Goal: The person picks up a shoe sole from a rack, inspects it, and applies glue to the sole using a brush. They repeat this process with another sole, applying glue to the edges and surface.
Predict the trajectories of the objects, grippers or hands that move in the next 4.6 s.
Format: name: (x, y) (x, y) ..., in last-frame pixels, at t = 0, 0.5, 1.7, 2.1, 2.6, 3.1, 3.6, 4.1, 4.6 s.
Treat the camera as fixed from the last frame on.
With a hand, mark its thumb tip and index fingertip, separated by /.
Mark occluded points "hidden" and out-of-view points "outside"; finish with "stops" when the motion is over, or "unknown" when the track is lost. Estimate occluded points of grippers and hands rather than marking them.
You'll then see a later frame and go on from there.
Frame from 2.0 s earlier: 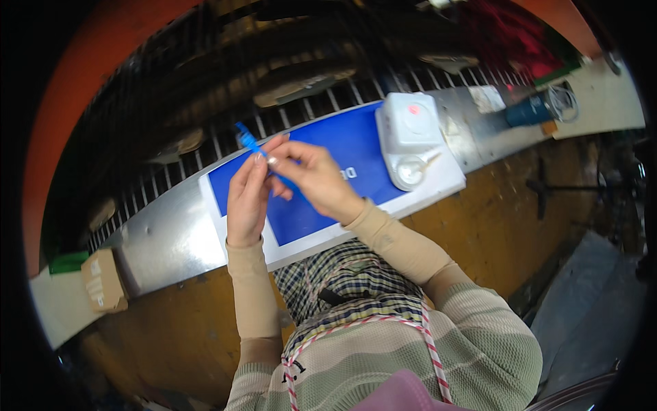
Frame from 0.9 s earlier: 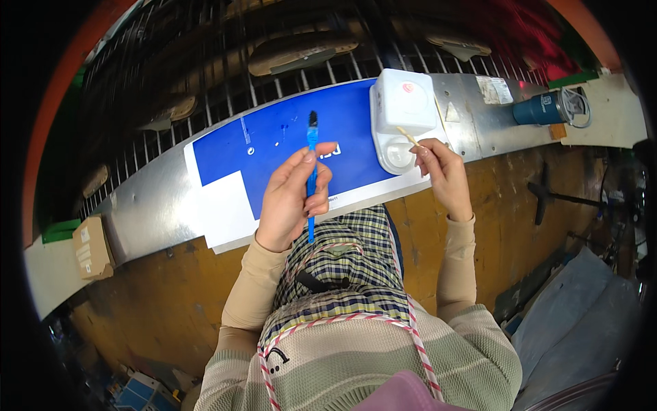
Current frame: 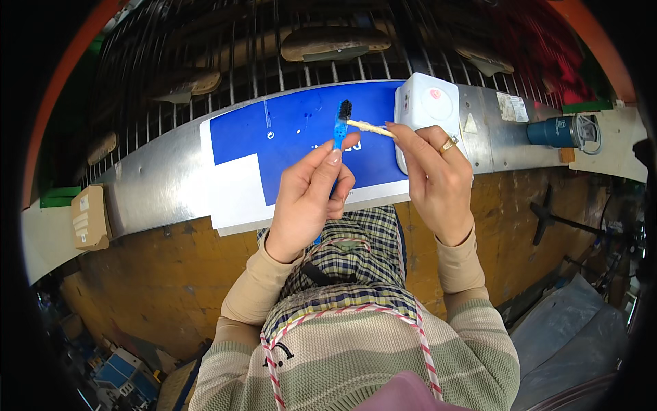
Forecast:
blue toothbrush with black bristles: (334, 170) (326, 175) (327, 167) (323, 170) (309, 168) (312, 170) (312, 164) (319, 161) (329, 170)
glue-coated wooden stick: (374, 129) (361, 136) (320, 140) (322, 138) (297, 153) (329, 102) (433, 162) stops
left hand: (337, 151)/(358, 139) (336, 162)/(362, 157) (337, 166)/(341, 157) (330, 170)/(330, 157) (317, 170)/(319, 160) (318, 158)/(327, 158) (306, 139)/(323, 144) (305, 138)/(325, 139) (326, 156)/(341, 158)
right hand: (408, 145)/(393, 126) (403, 160)/(386, 132) (356, 151)/(359, 153) (354, 154)/(358, 151) (334, 163)/(337, 162) (357, 125)/(363, 116) (450, 166)/(446, 157) (452, 167)/(453, 154) (338, 193)/(335, 185)

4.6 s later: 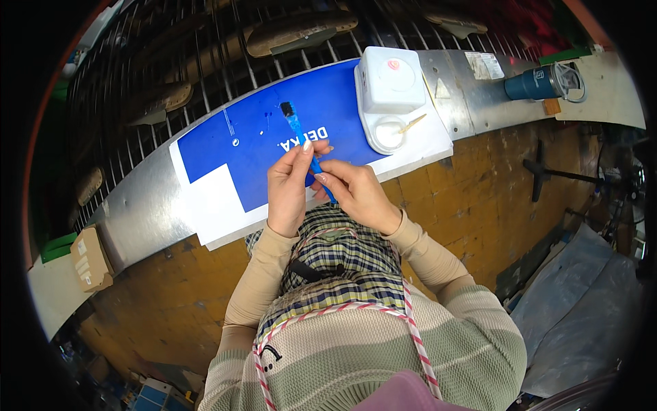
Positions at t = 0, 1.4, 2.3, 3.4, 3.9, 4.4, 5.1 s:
blue toothbrush with black bristles: (310, 157) (352, 64) (354, 69) stops
glue-coated wooden stick: (412, 123) (392, 120) (395, 124) (412, 137) (405, 130) (407, 132) (405, 142)
left hand: (303, 144)/(320, 143) (395, 91)/(354, 78) (393, 91)/(361, 79) (398, 87)/(362, 86) stops
right hand: (323, 179)/(319, 172) (409, 126)/(408, 125) (410, 136)/(405, 133) (415, 134)/(419, 138) (416, 126)/(418, 137) (410, 128)/(416, 127) (414, 130)/(417, 147)

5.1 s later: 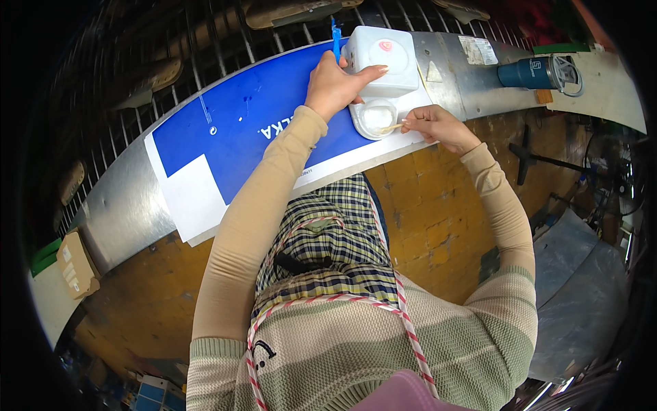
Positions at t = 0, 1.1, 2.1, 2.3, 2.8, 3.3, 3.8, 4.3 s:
glue-coated wooden stick: (392, 127) (392, 124) (395, 117) (399, 115) (392, 137) (400, 118) (381, 119) (384, 131)
right hand: (402, 115)/(404, 133) (399, 116)/(402, 116) (402, 124)/(402, 119) (409, 123)/(408, 118) (397, 146)/(400, 147) (406, 121)/(411, 125) (393, 121)/(393, 125) (392, 130)/(393, 138)

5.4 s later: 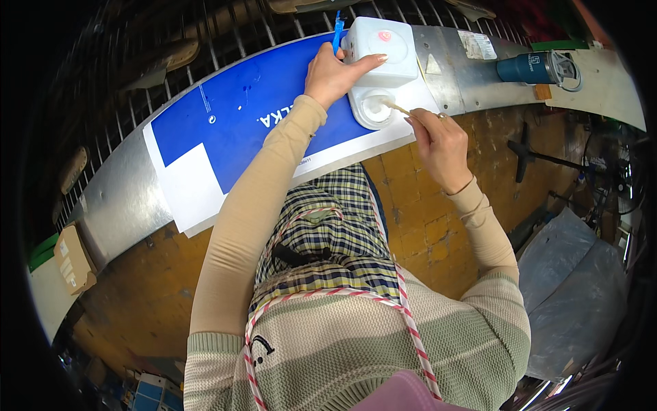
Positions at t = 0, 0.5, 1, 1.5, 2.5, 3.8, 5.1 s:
blue toothbrush with black bristles: (336, 47) (335, 48) (308, 54) (289, 56) (290, 56) (223, 121) (249, 133)
glue-coated wooden stick: (399, 109) (409, 108) (399, 112) (391, 112) (387, 127) (399, 119) (167, 143)
left hand: (383, 63)/(342, 59) (382, 63)/(341, 58) (337, 41)/(323, 53) (314, 42)/(306, 58) (315, 43)/(303, 62) (202, 107)/(227, 116) (253, 138)/(256, 119)
right hand: (412, 121)/(415, 117) (425, 126)/(427, 118) (416, 113)/(407, 119) (408, 114)/(408, 124) (396, 126)/(395, 134) (411, 128)/(411, 126) (270, 145)/(262, 132)

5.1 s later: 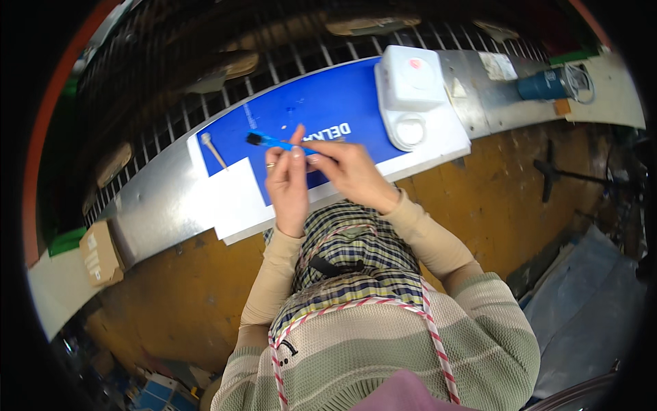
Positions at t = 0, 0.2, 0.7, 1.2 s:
blue toothbrush with black bristles: (295, 148) (429, 140) (437, 137) (440, 133)
left hand: (298, 153)/(301, 136) (383, 189)/(385, 176) (383, 222)/(381, 210) (332, 242)/(339, 229)
right hand: (314, 160)/(306, 148) (436, 152)/(429, 135) (440, 143)/(435, 128) (445, 139)/(440, 124)

